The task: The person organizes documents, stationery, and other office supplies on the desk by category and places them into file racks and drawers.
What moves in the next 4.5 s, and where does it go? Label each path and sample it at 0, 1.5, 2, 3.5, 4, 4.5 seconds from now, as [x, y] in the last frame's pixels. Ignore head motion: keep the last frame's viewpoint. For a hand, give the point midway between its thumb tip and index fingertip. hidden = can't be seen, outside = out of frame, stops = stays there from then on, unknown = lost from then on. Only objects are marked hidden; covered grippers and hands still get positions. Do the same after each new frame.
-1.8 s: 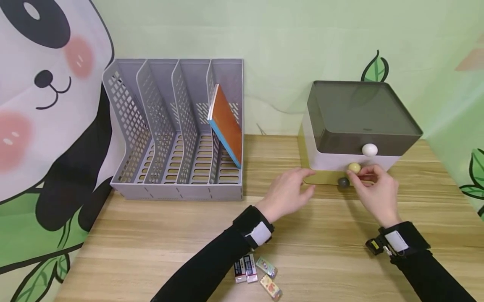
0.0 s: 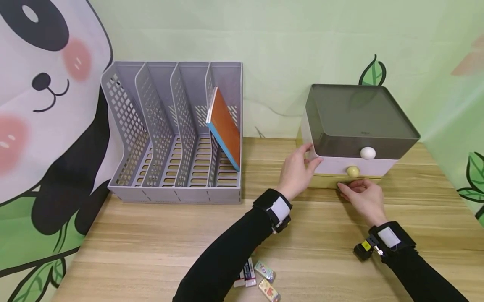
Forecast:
yellow drawer with gray knob: [341, 181] [349, 194] stops
orange and green eraser: hidden hidden [252, 249] [250, 249] [251, 247] [272, 215]
left hand: [309, 151] [309, 150] [305, 152] [246, 240] [244, 240] [267, 212]
right hand: [333, 183] [341, 209] [342, 209] [292, 221] [292, 222] [295, 210]

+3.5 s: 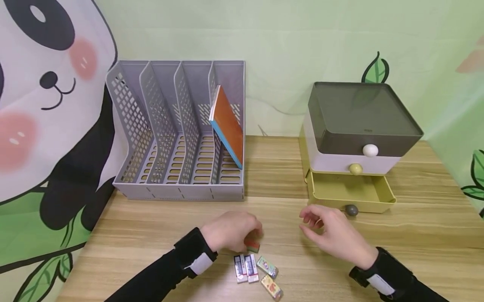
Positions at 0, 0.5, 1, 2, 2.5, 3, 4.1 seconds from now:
orange and green eraser: [253, 246] [254, 243] [274, 213] [301, 199] [329, 185] [326, 185] [319, 189]
left hand: [248, 236] [246, 237] [270, 209] [295, 193] [291, 193] [285, 193] [279, 196]
right hand: [295, 218] [294, 219] [297, 207] [300, 192] [321, 175] [319, 178] [314, 185]

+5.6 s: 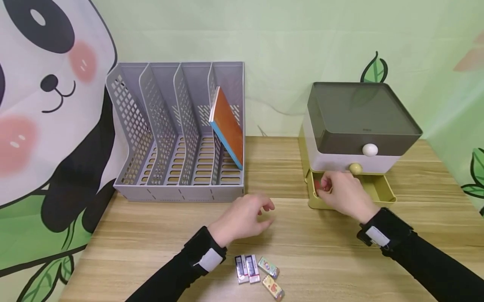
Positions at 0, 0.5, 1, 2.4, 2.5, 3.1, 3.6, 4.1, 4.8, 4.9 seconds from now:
pale green patterned eraser: [268, 268] [268, 268] [268, 268] [276, 256] [277, 254] [290, 237] [306, 211] [324, 188] [338, 182] [337, 183]
left hand: [267, 211] [257, 231] [251, 241] [253, 240] [253, 240] [257, 228] [271, 213] [289, 199] [305, 190] [306, 190]
right hand: [312, 187] [288, 223] [265, 249] [269, 249] [270, 248] [283, 233] [297, 209] [316, 187] [330, 182] [330, 183]

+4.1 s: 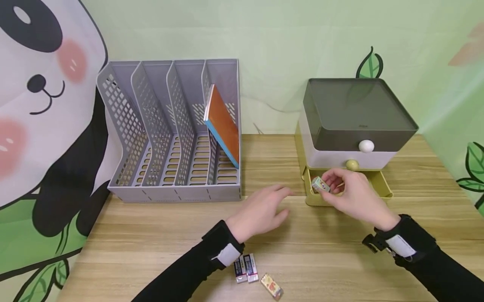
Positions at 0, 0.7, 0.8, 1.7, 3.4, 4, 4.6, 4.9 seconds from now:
pale green patterned eraser: [321, 185] [335, 179] [334, 180] [325, 184] [320, 185] stops
left hand: [286, 197] [302, 188] [303, 188] [304, 192] [288, 200] [262, 226] [251, 237] [250, 238]
right hand: [313, 185] [327, 179] [327, 180] [321, 185] [312, 181] [288, 222] [267, 269] [266, 276]

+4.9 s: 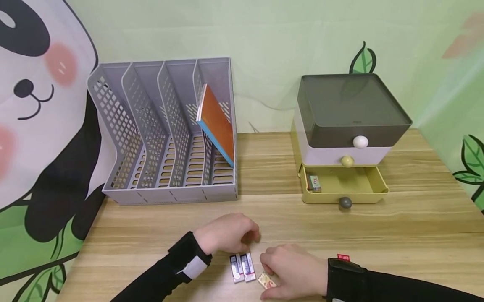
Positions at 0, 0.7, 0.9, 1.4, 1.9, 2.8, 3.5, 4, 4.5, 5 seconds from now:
yellow patterned eraser: [268, 283] [273, 274] [277, 268] [286, 255] [299, 220] [329, 178] [330, 177] [326, 179] [325, 183] [322, 183]
left hand: [247, 238] [247, 243] [247, 245] [248, 246] [263, 216] [287, 190] [298, 185] stops
right hand: [262, 275] [265, 267] [270, 262] [280, 249] [292, 219] [320, 180] [322, 177] [319, 181] [319, 181] [314, 178]

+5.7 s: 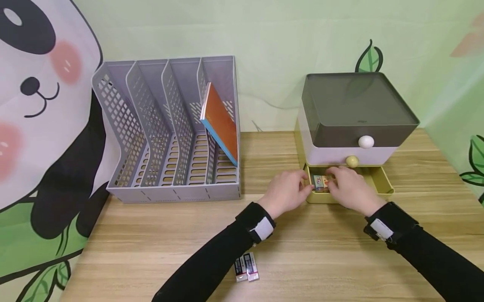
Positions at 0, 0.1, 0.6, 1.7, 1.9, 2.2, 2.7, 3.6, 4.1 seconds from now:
black and white sleeved eraser: [240, 268] [240, 268] [240, 268] [240, 268] [240, 268] [241, 267] [241, 267] [240, 253] [251, 226]
left hand: [301, 182] [300, 181] [281, 193] [248, 248] [249, 253] [248, 256] [246, 255] [246, 242] [254, 218]
right hand: [319, 176] [318, 176] [304, 186] [276, 214] [275, 217] [272, 220] [270, 224] [271, 221] [273, 214]

